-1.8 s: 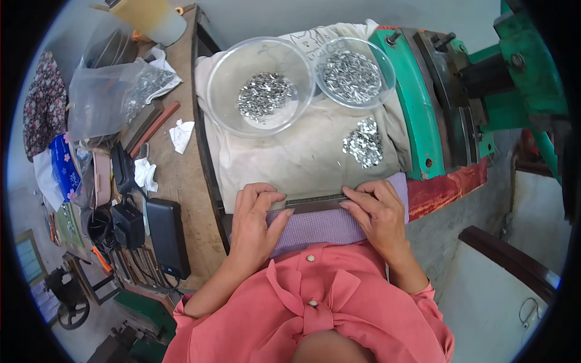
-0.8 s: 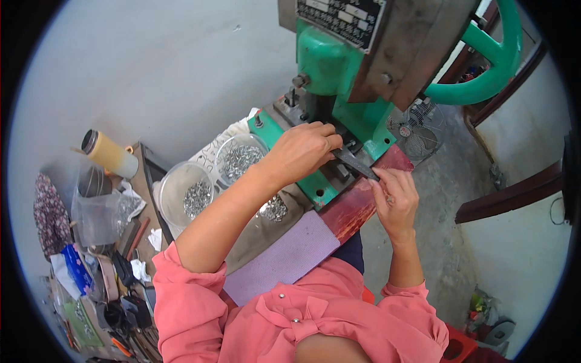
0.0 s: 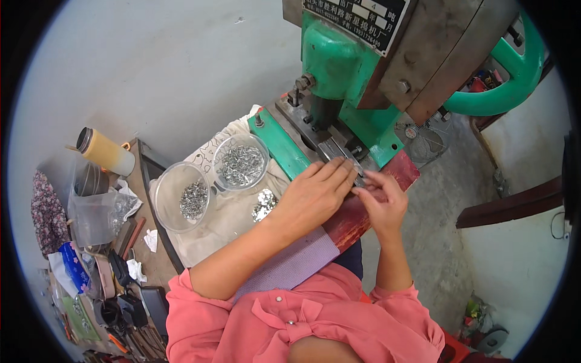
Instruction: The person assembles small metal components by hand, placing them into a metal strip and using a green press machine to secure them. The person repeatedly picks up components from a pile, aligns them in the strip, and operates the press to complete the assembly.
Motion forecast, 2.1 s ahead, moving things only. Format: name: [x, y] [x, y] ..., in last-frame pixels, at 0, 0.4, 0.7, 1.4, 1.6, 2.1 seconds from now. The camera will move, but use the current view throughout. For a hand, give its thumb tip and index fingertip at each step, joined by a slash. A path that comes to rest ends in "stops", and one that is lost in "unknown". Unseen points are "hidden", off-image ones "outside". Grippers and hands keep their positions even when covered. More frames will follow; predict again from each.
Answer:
green press handwheel: [510, 77] [510, 77] [510, 77] [510, 77] [510, 77] [528, 89]
left hand: [337, 193]/[354, 167] [336, 195]/[353, 171] [337, 195]/[353, 171] [338, 201]/[348, 163] [337, 201]/[320, 146] [344, 196]/[316, 142]
right hand: [356, 189]/[365, 173] [357, 152]/[356, 146] [356, 147]/[354, 150] [362, 143]/[356, 142] [433, 144]/[439, 128] [525, 90]/[519, 78]

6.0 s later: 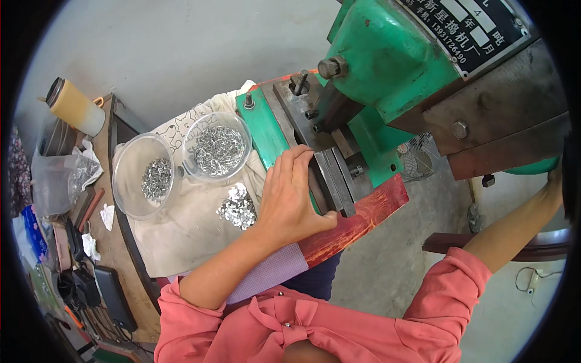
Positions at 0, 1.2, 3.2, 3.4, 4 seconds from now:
slotted metal strip: [334, 181] [349, 180] [153, 166] [229, 241] [237, 264]
flat metal cover strip: [340, 180] [353, 180] [207, 196] [276, 242] hidden
green press handwheel: [536, 168] [457, 172] stops
left hand: [325, 209]/[311, 151] [336, 210]/[341, 162] [146, 197]/[151, 173] [211, 257]/[225, 247] [205, 274]/[200, 261]

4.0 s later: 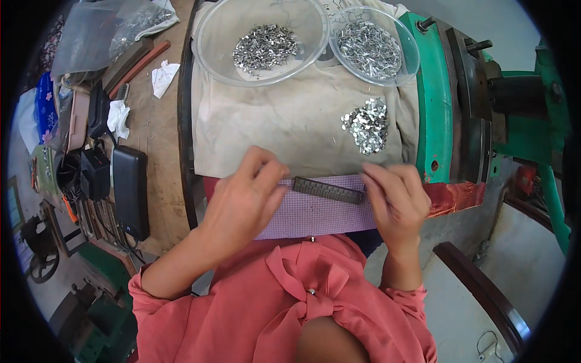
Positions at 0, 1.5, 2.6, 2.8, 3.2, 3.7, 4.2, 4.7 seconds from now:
slotted metal strip: [328, 191] [328, 191] [328, 191] [328, 191] [328, 191] [328, 191] [328, 191] [310, 187]
left hand: [280, 191]/[283, 173] [277, 172]/[274, 165] [325, 145]/[320, 136] [318, 149]/[316, 139] [293, 154]/[303, 142] [303, 154]/[307, 146] [298, 186]/[299, 178] [296, 190]/[299, 182]
right hand: [366, 174]/[370, 167] [398, 79]/[402, 68] [362, 165]/[363, 152] [358, 157]/[361, 146] [341, 141]/[349, 132] [331, 193]/[333, 186] [355, 146]/[361, 137] [315, 195]/[320, 186]

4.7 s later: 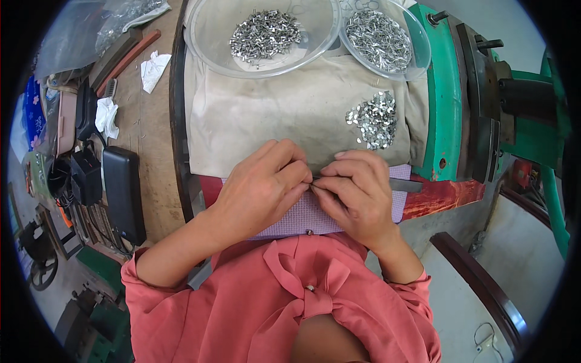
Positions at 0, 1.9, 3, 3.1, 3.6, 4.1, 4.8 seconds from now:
slotted metal strip: [313, 183] [330, 188] [314, 185] [314, 186] [323, 186] [316, 185] [322, 185]
left hand: [298, 187]/[302, 179] [333, 127]/[333, 119] [305, 165]/[306, 158] [298, 179]/[300, 171] [296, 188]/[298, 181] [298, 195]/[301, 179] [299, 186]/[297, 182]
right hand: [319, 191]/[325, 183] [352, 155]/[354, 144] [327, 195]/[328, 186] [328, 196]/[328, 188] [341, 191]/[346, 182] [329, 194]/[332, 189] [334, 186]/[337, 179]

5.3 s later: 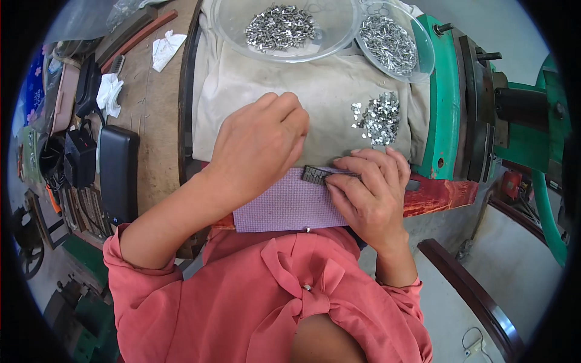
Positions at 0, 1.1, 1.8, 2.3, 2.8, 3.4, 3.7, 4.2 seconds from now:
slotted metal strip: [320, 177] [334, 182] [327, 180] [333, 182] stops
left hand: [291, 138]/[292, 133] [302, 182]/[303, 172] [303, 183]/[302, 172] [302, 163]/[305, 147] [339, 101]/[336, 93] [329, 116]/[330, 108] [309, 122]/[317, 112] [329, 116]/[329, 111]
right hand: [335, 185]/[338, 179] [357, 158]/[361, 151] [343, 190]/[346, 184] [350, 166]/[354, 159] [353, 146]/[355, 140] [360, 145]/[358, 136] [360, 144]/[358, 135] [356, 148]/[359, 145]

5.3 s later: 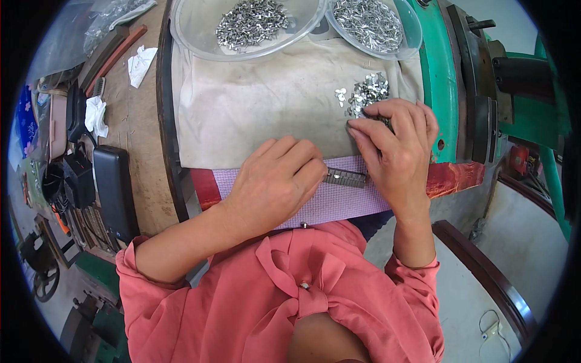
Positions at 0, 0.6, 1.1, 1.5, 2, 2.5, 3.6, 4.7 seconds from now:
slotted metal strip: [336, 176] [330, 176] [313, 183] [313, 183] [313, 183] [313, 183] [333, 180] [322, 181]
left hand: [312, 180]/[316, 173] [312, 186]/[320, 167] [299, 152]/[303, 138] [333, 107]/[331, 97] [325, 129]/[323, 119] [331, 126]/[330, 114] [318, 187]/[319, 179] [312, 164]/[315, 150]
right hand: [360, 132]/[360, 124] [346, 180]/[349, 174] [352, 119]/[355, 114] [362, 133]/[362, 128] [364, 125]/[363, 116] [367, 129]/[368, 122] [359, 160]/[363, 154] [350, 189]/[353, 185]

